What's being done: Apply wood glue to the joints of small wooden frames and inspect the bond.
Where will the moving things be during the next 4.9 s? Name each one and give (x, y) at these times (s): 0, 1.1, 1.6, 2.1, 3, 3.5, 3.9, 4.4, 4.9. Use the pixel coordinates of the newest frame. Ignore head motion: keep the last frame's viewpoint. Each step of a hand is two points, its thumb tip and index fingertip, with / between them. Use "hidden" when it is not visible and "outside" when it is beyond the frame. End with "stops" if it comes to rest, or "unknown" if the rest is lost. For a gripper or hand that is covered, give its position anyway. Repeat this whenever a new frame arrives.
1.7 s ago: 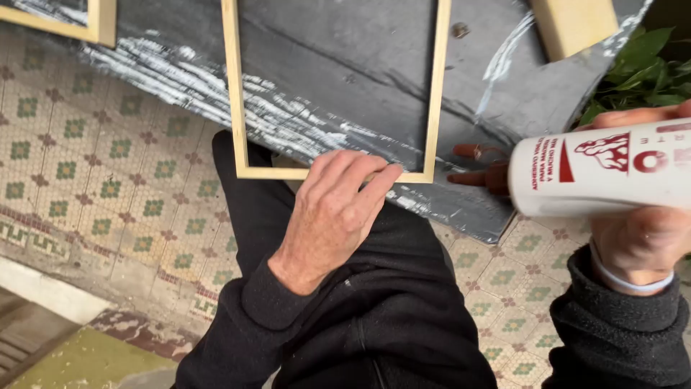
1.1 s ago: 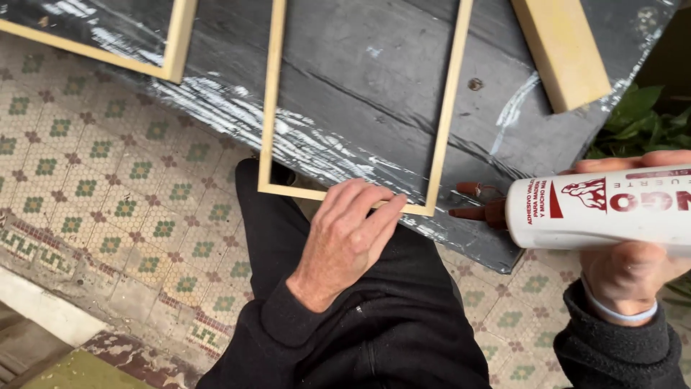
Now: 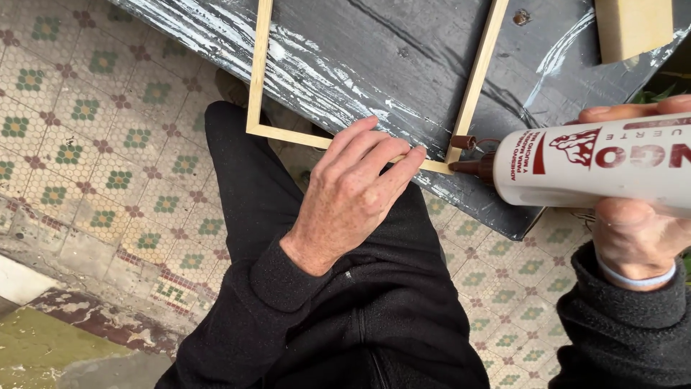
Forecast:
rectangular light wooden frame: (376, 45) (391, 1) outside (378, 7) (379, 23) outside outside (375, 18) (377, 33)
left hand: (409, 170)/(421, 152) (411, 169)/(426, 150) (413, 170)/(427, 150) (406, 167)/(420, 146) (413, 168)/(426, 145) (432, 144)/(418, 102) outside (383, 171)/(418, 135) (374, 152)/(400, 131)

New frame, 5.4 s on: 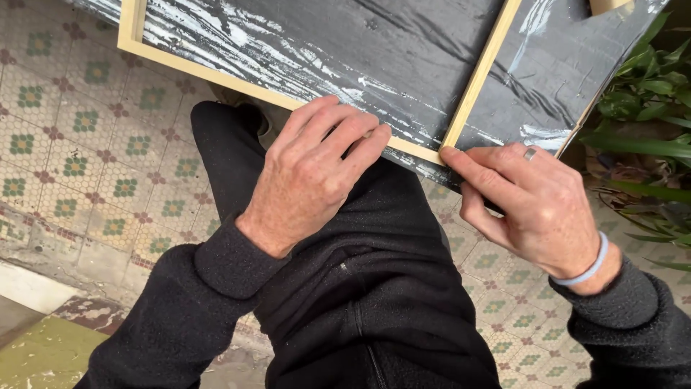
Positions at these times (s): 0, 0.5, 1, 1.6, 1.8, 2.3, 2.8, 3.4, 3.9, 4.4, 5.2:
rectangular light wooden frame: (318, 38) (317, 42) (328, 33) (335, 30) (341, 17) (372, 36) (337, 23) (320, 52) stops
left hand: (366, 151)/(381, 128) (362, 152)/(378, 127) (382, 155)/(399, 130) (390, 160)/(401, 138) (385, 154)/(398, 130) (498, 118)/(505, 75) (349, 173)/(367, 148) (348, 168)/(353, 136) stops
right hand: (470, 182)/(450, 149) (460, 193)/(444, 156) (470, 206)/(455, 176) (467, 221)/(457, 172) (486, 243)/(480, 203) (583, 241)/(621, 186) (493, 208)/(466, 165) (447, 192)/(419, 154) (456, 190)/(416, 153) (450, 183)/(418, 153) (473, 187)/(439, 154)

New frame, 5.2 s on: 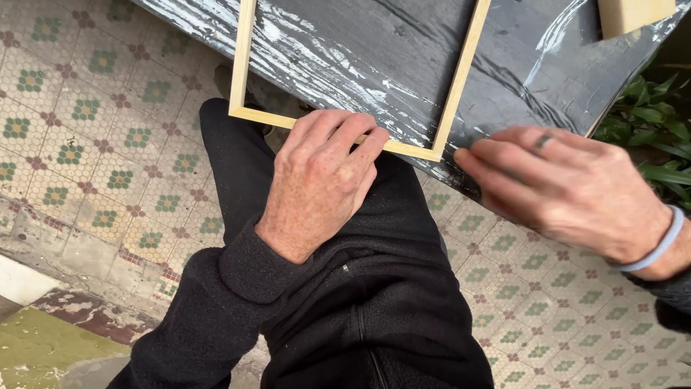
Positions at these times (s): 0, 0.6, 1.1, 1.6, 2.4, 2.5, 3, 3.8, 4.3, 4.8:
rectangular light wooden frame: (357, 43) (356, 47) (355, 47) (358, 46) (371, 13) (379, 11) (383, 1) (353, 54) stops
left hand: (369, 158)/(381, 129) (373, 156)/(382, 129) (373, 160)/(382, 130) (371, 166)/(385, 133) (419, 174)/(429, 127) (412, 173)/(435, 130) (413, 172)/(423, 143) (387, 162)/(405, 135) (391, 165)/(407, 136) (391, 165)/(410, 136)
right hand: (492, 184)/(463, 149) (460, 195)/(446, 152) (456, 191)/(437, 149) (488, 214)/(466, 186) (485, 219)/(493, 171) (502, 236)/(496, 182) (480, 219)/(481, 166) (476, 184)/(450, 142) (456, 205)/(444, 166) (469, 192)/(451, 145)

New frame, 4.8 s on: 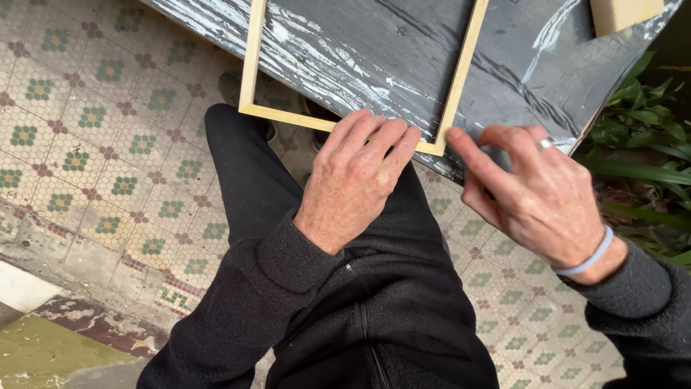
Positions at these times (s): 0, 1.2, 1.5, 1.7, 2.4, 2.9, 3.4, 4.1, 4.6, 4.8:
rectangular light wooden frame: (362, 41) (365, 25) (383, 25) (385, 25) (395, 3) (378, 17) (375, 23) (391, 13) outside outside
left hand: (393, 152)/(412, 123) (402, 153)/(417, 122) (407, 151)/(423, 122) (412, 153)/(439, 122) (395, 151)/(396, 144) (382, 154)/(386, 154) (384, 156)/(388, 153) (417, 171)/(449, 146) (462, 233)/(477, 198) (459, 250)/(477, 202)
right hand: (469, 180)/(451, 132) (481, 190)/(502, 133) (471, 208)/(463, 155) (557, 198)/(630, 130) (467, 155)/(470, 79) (408, 63)/outside (408, 64)/outside (411, 42)/outside (414, 32)/outside (419, 24)/outside

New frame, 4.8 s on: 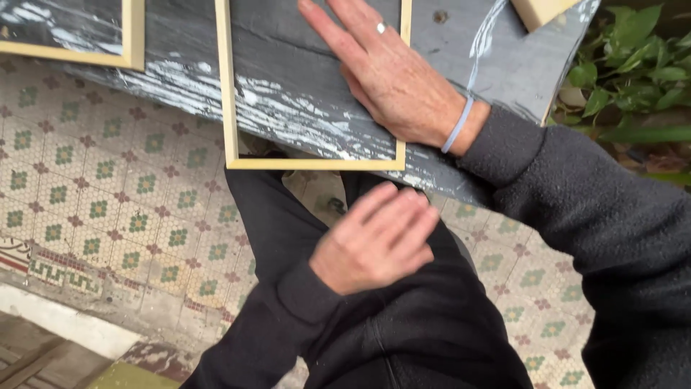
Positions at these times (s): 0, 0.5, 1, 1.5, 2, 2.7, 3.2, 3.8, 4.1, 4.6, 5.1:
rectangular light wooden frame: (314, 54) (325, 52) (325, 52) outside outside outside (109, 334) (38, 367) (58, 360) (78, 346) (82, 356)
left hand: (429, 253)/(431, 207) (268, 248)/(266, 244) (368, 195)/(365, 163) (382, 314)/(370, 326) (322, 316)/(289, 343) (300, 294)/(266, 310) (309, 274)/(270, 290) (315, 281)/(282, 303) (322, 289)/(285, 305) (324, 290)/(289, 309) (319, 292)/(282, 313)
right hand: (349, 67)/(314, 3) (463, 183)/(440, 83) (529, 230)/(511, 132) (522, 344)/(538, 216) (392, 382)/(394, 363) (408, 306)/(380, 248) (468, 277)/(374, 205) (371, 317)/(332, 268) (337, 325)/(305, 280) (326, 331)/(325, 345) (341, 336)/(344, 299)

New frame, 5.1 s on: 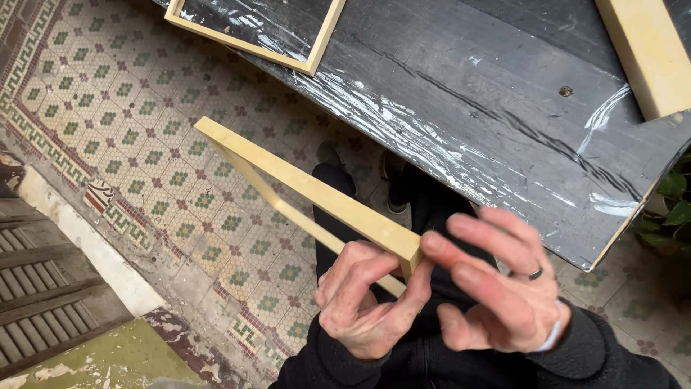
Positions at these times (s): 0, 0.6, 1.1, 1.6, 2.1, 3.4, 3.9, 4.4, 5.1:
rectangular light wooden frame: (313, 211) (309, 209) (311, 199) (302, 190) (235, 220) (313, 241) (453, 69) (454, 60) (502, 43)
left hand: (422, 260)/(399, 260) (424, 258)/(399, 262) (436, 258)/(413, 256) (433, 269)/(407, 267) (418, 267)/(415, 269) (393, 265)/(374, 252) (512, 180)/(518, 168) (486, 175)/(510, 158) (331, 219)/(370, 101)
right hand: (440, 297)/(475, 251) (456, 314)/(474, 250) (454, 281)/(499, 175) (468, 229)/(495, 147) (444, 256)/(504, 196) (571, 172)/(543, 192) (681, 210)/(643, 215) (681, 198)/(585, 192) (411, 341)/(394, 216)

